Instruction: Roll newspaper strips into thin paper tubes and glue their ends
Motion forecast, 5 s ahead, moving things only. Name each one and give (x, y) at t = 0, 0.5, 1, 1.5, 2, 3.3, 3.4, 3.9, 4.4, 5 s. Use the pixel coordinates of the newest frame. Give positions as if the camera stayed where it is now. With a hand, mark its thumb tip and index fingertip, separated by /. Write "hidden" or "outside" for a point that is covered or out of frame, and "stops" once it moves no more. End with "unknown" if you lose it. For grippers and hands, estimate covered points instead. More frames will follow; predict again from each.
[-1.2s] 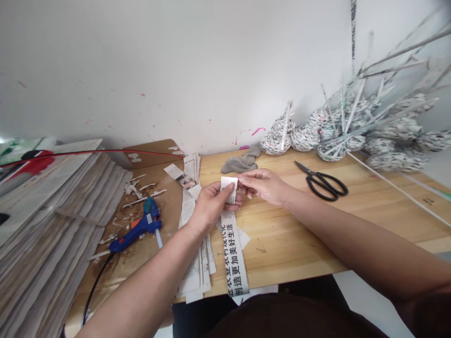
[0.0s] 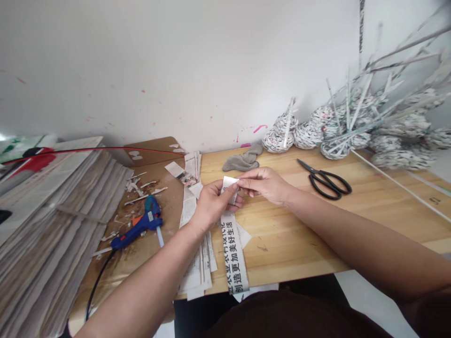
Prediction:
right hand: (238, 183)/(234, 185) (239, 179)/(237, 183) (237, 179)/(239, 183) (241, 176)/(240, 185) (240, 179)/(240, 186) (243, 168)/(239, 184) (242, 175)/(238, 184) (239, 181)/(237, 184) stops

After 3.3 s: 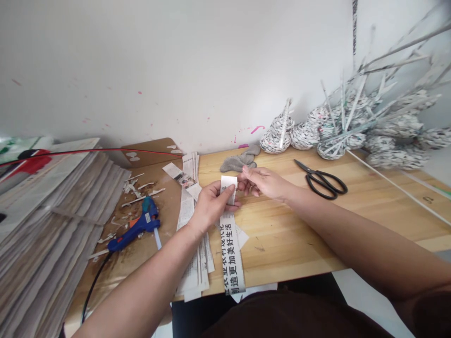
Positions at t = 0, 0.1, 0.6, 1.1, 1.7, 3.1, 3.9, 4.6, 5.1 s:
grey cloth rag: (240, 161) (240, 161) (240, 161) (240, 161) (240, 161) (240, 161) (247, 167) (247, 159) (246, 160)
right hand: (240, 169)/(237, 184) (238, 176)/(235, 184) (236, 181)/(234, 185) (235, 182)/(240, 186) (236, 180)/(235, 184) (244, 167)/(239, 165) (249, 167)/(251, 169) (252, 162)/(256, 141) (238, 179)/(235, 184)

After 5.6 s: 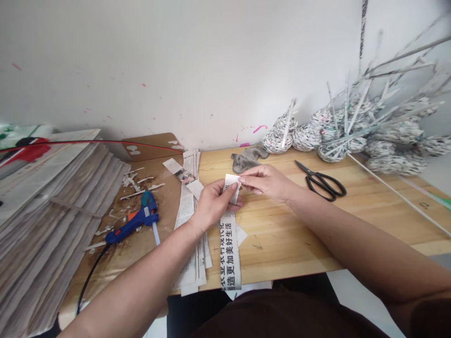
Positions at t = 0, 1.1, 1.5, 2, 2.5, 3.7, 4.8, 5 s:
left hand: (240, 184)/(241, 188) (244, 190)/(244, 188) (246, 191)/(244, 190) (242, 186)/(242, 190) (242, 185)/(245, 190) (241, 185)/(245, 191) (237, 190)/(233, 186) (237, 191)/(238, 175)
right hand: (238, 179)/(237, 186) (236, 179)/(242, 183) (235, 178)/(246, 184) (236, 182)/(238, 183) stops

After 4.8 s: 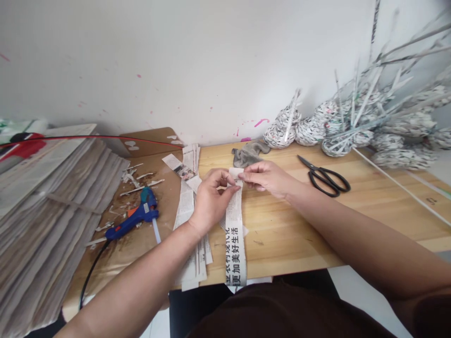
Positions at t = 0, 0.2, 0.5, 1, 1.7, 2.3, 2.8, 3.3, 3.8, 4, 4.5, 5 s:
left hand: (238, 186)/(234, 182) (238, 187)/(239, 171) (238, 186)/(239, 169) (238, 188)/(240, 168) (240, 189)/(240, 167) (239, 179)/(234, 184) (238, 180)/(230, 182) (238, 180)/(230, 182) (240, 184)/(233, 179) (244, 191)/(239, 178) (246, 190)/(242, 187) (243, 186)/(243, 189)
right hand: (238, 176)/(243, 182) (238, 177)/(241, 182) (240, 177)/(243, 183) (238, 176)/(243, 181) (238, 175)/(246, 179) (237, 175)/(242, 181) (237, 177)/(247, 183) (236, 176)/(241, 181) (236, 175)/(246, 180) (235, 178)/(245, 181) (231, 182)/(244, 184) (233, 179)/(233, 182)

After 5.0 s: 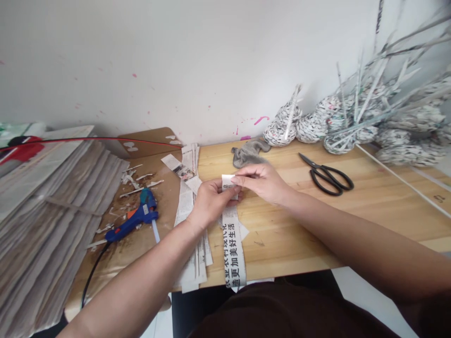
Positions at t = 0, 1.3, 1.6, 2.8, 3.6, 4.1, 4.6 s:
newspaper strip with bold Chinese headline: (233, 230) (262, 235) (260, 231) (250, 226) (252, 229) stops
grey cloth rag: (249, 153) (251, 155) (239, 156) stops
left hand: (243, 187)/(243, 189) (253, 145)/(245, 153) (230, 165)/(231, 151) (253, 180)/(254, 185) (257, 184)/(258, 189) (257, 185)/(260, 190) (261, 190)/(257, 190)
right hand: (232, 180)/(232, 182) (254, 182)/(253, 183) (249, 173)/(252, 176) (237, 170)/(247, 174) (237, 172)/(254, 175) stops

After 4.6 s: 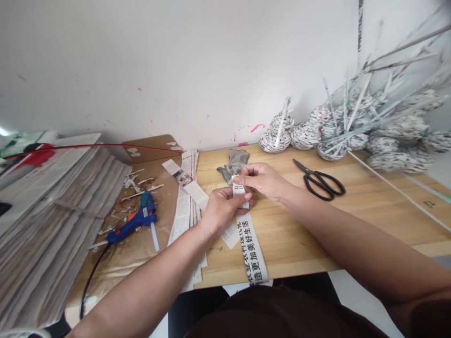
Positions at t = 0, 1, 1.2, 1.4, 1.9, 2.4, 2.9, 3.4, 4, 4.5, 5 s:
newspaper strip with bold Chinese headline: (247, 233) (246, 231) (246, 231) (245, 230) (244, 230) (245, 230) (242, 230) (241, 230) (243, 229) (241, 228) (240, 227)
left hand: (253, 195)/(251, 195) (252, 191)/(252, 194) (253, 192)/(252, 193) (252, 191)/(253, 194) (250, 192)/(252, 195) (250, 190)/(252, 192) (250, 191)/(248, 194) (249, 191)/(249, 193) (252, 192)/(251, 193) (236, 179)/(231, 182) (237, 179)/(232, 180)
right hand: (234, 178)/(246, 182) (247, 168)/(248, 172) (246, 163)/(252, 171) (245, 159)/(247, 158) (235, 183)/(243, 192) (234, 184)/(240, 187) (236, 181)/(238, 184) (237, 182)/(241, 185) (235, 181)/(242, 182) (237, 186)/(244, 187) (236, 185)/(239, 188)

